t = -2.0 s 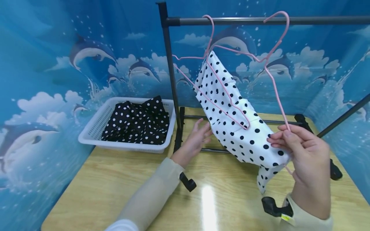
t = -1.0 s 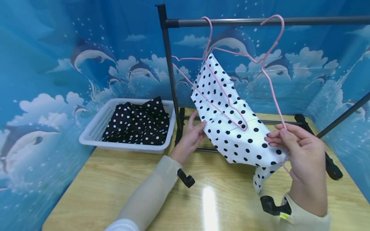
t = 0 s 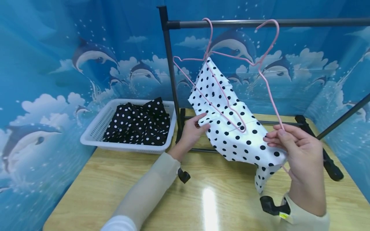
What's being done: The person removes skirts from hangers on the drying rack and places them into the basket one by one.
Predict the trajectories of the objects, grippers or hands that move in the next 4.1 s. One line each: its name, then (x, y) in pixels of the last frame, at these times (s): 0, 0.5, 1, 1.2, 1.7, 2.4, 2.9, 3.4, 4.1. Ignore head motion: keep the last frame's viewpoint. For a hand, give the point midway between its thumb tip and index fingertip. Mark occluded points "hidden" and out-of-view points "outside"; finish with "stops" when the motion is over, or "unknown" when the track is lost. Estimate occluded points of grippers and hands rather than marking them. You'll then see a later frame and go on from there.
white skirt with black polka dots: (232, 124) (229, 124) (229, 123) (228, 123) (228, 125) (228, 126) (224, 123) (220, 122) (223, 127)
pink wire hanger: (259, 71) (253, 73) (254, 73) (251, 73) (254, 75) (252, 75) (252, 76) (254, 76) (262, 76)
left hand: (209, 119) (211, 121) (209, 118) (208, 118) (208, 118) (205, 119) (201, 116) (196, 114) (199, 124)
right hand: (276, 127) (272, 127) (273, 127) (271, 126) (271, 127) (268, 127) (269, 127) (273, 127) (276, 124)

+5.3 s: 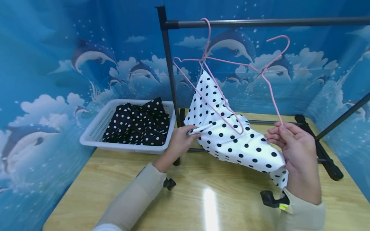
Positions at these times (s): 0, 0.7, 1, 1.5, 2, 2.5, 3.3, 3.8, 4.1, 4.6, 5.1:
white skirt with black polka dots: (227, 133) (223, 127) (222, 126) (222, 130) (225, 136) (228, 139) (222, 129) (220, 125) (222, 124) (218, 124) (218, 122)
left hand: (200, 133) (191, 125) (191, 123) (193, 128) (198, 137) (203, 145) (186, 130) (180, 123) (182, 122) (180, 119) (179, 119)

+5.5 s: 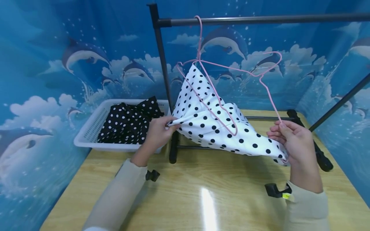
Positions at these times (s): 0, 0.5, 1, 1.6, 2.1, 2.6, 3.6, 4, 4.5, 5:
white skirt with black polka dots: (214, 123) (217, 128) (219, 132) (217, 127) (219, 125) (220, 127) (221, 127) (219, 124) (219, 125) (221, 130)
pink wire hanger: (260, 80) (260, 83) (259, 83) (259, 83) (263, 83) (264, 84) (262, 86) stops
left hand: (179, 123) (183, 133) (187, 141) (172, 127) (169, 125) (173, 132) (170, 132) (165, 126) (169, 129) (176, 139)

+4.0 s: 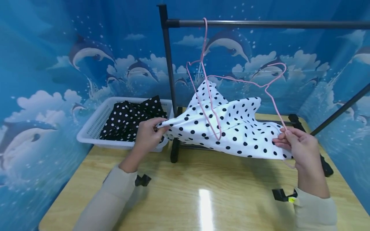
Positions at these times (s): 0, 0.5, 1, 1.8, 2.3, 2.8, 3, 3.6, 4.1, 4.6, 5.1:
white skirt with black polka dots: (223, 125) (222, 126) (224, 131) (224, 133) (222, 128) (216, 123) (216, 124) (217, 131) (210, 134) (181, 154) (162, 147)
left hand: (169, 124) (172, 128) (180, 138) (182, 142) (169, 126) (162, 122) (164, 127) (166, 132) (158, 124) (143, 110) (128, 96)

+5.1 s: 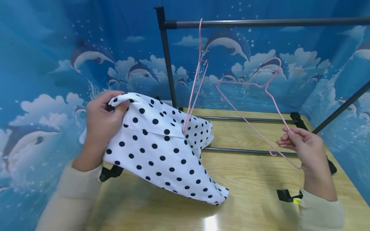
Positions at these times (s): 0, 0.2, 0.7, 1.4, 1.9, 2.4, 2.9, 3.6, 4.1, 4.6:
white skirt with black polka dots: (162, 148) (153, 138) (138, 128) (122, 118) (114, 109) (105, 104) (95, 99) (102, 93) (108, 92) (105, 82)
pink wire hanger: (265, 90) (268, 88) (270, 84) (273, 80) (275, 78) (268, 76) (271, 74) stops
left hand: (128, 97) (119, 88) (97, 72) (69, 57) (48, 40) unknown
right hand: (286, 129) (289, 129) (290, 128) (292, 125) (295, 124) (290, 123) stops

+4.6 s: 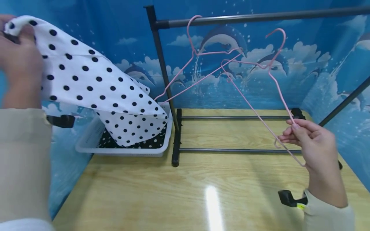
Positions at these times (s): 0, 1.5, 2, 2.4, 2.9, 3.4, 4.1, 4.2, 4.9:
white skirt with black polka dots: (97, 85) (102, 113) (112, 118) (122, 121) (131, 121) (137, 122) (132, 114) (131, 112) (133, 117)
pink wire hanger: (269, 73) (265, 76) (264, 76) (262, 76) stops
left hand: (19, 19) (25, 87) (53, 100) (80, 101) (104, 98) (126, 104) (145, 117) (147, 119) (157, 130)
right hand: (289, 121) (283, 122) (283, 122) stops

